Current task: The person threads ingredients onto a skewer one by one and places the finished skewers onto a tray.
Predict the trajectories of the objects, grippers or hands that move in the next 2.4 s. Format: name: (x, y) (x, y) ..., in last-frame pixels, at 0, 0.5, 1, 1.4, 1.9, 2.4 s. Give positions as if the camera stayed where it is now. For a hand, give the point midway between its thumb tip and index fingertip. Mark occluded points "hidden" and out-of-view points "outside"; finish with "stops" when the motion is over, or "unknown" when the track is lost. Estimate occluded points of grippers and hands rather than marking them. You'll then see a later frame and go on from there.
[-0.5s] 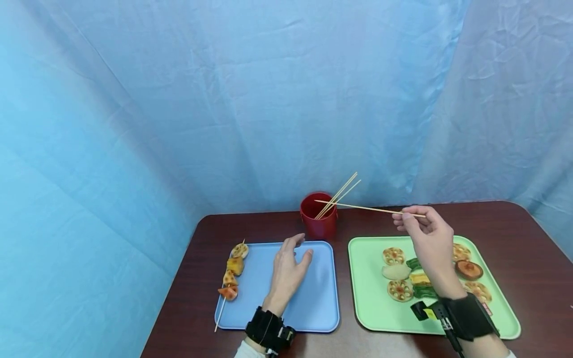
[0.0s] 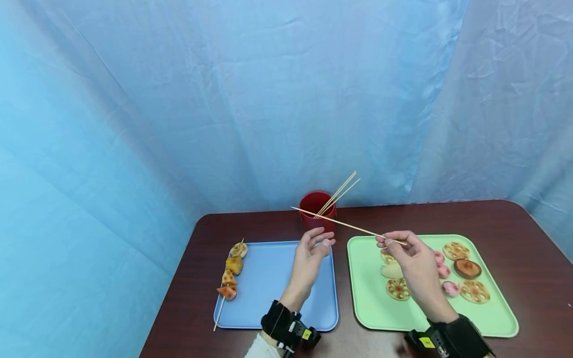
bamboo skewer: (347, 226) (325, 227) (308, 228) (314, 235) (318, 234) (325, 236)
left hand: (328, 234) (340, 232) (332, 234) (326, 241) (325, 250) (323, 254)
right hand: (386, 237) (371, 242) (376, 238) (390, 233) (389, 247) (390, 251)

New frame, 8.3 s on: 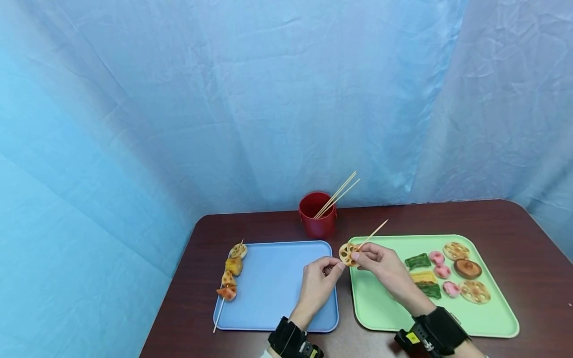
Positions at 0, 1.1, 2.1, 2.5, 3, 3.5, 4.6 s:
bamboo skewer: (353, 253) (339, 257) (336, 257) (336, 257) (337, 259) (339, 261) (344, 266)
lotus root slice: (350, 255) (337, 259) (334, 259) (334, 259) (335, 261) (337, 263) (340, 269)
pale potato slice: (394, 272) (394, 272) (391, 270) (391, 266) (386, 256) (383, 243) (381, 232)
left hand: (345, 264) (332, 267) (329, 269) (328, 269) (329, 270) (331, 273) (334, 278)
right hand: (356, 253) (385, 253) (390, 268) (387, 268) (384, 256) (384, 239) (386, 227)

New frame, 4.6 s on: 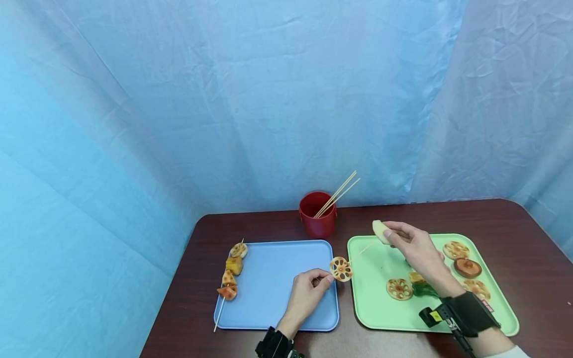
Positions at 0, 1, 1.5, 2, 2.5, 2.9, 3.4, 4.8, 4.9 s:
bamboo skewer: (344, 266) (348, 262) (350, 259) (349, 260) (339, 260) stops
lotus root slice: (340, 268) (345, 264) (347, 262) (345, 263) (336, 262) stops
pale potato slice: (381, 232) (368, 241) (361, 248) (358, 250) (349, 249) stops
lotus root slice: (399, 289) (399, 289) (399, 289) (399, 289) (399, 289) (399, 289) (399, 288) (393, 273) (391, 268)
right hand: (385, 226) (370, 237) (362, 245) (368, 243) (382, 250) (387, 265) (391, 282) (384, 268) (383, 263)

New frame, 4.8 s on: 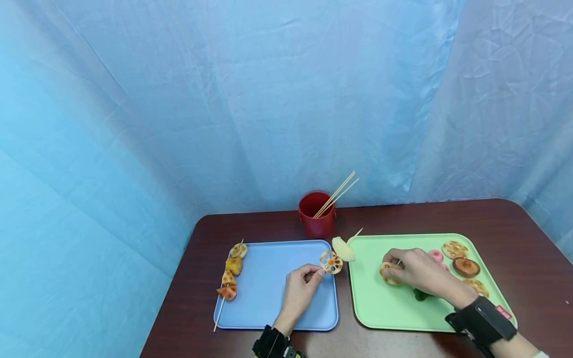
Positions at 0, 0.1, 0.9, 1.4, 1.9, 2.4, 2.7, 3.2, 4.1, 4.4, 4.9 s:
bamboo skewer: (333, 260) (334, 259) (337, 261) (341, 265) stops
pale potato slice: (343, 249) (344, 250) (347, 252) (351, 256) stops
lotus root slice: (391, 272) (390, 267) (387, 241) (387, 233) (385, 232) (381, 234) (378, 236) (375, 238) (368, 244) stops
right hand: (383, 268) (382, 262) (383, 231) (387, 223) (386, 221) (382, 224) (379, 226) (381, 228) (374, 237) stops

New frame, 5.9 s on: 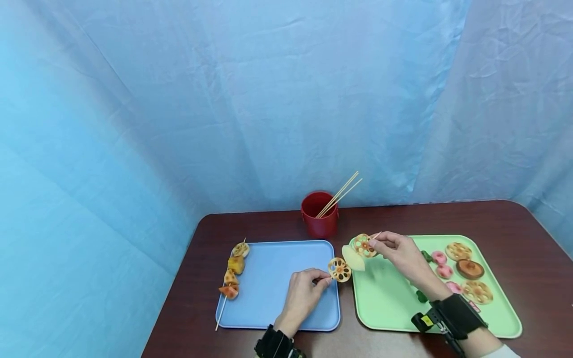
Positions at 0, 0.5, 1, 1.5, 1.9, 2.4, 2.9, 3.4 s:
bamboo skewer: (343, 266) (336, 264) (308, 260) (277, 261) (259, 268) (254, 276) (258, 261) (258, 261)
lotus root slice: (339, 270) (331, 268) (302, 266) (275, 267) (259, 272) (253, 279) (253, 279) hidden
pale potato slice: (353, 259) (344, 256) (312, 252) (281, 252) (264, 257) (257, 265) (257, 265) hidden
lotus root slice: (365, 246) (357, 244) (321, 238) (286, 235) (267, 241) (260, 251) stops
left hand: (333, 278) (325, 276) (298, 275) (274, 280) (260, 285) (255, 292) (254, 288) (288, 254)
right hand: (371, 241) (371, 239) (382, 236) (381, 236) (381, 237) (380, 237) (381, 238) (391, 239)

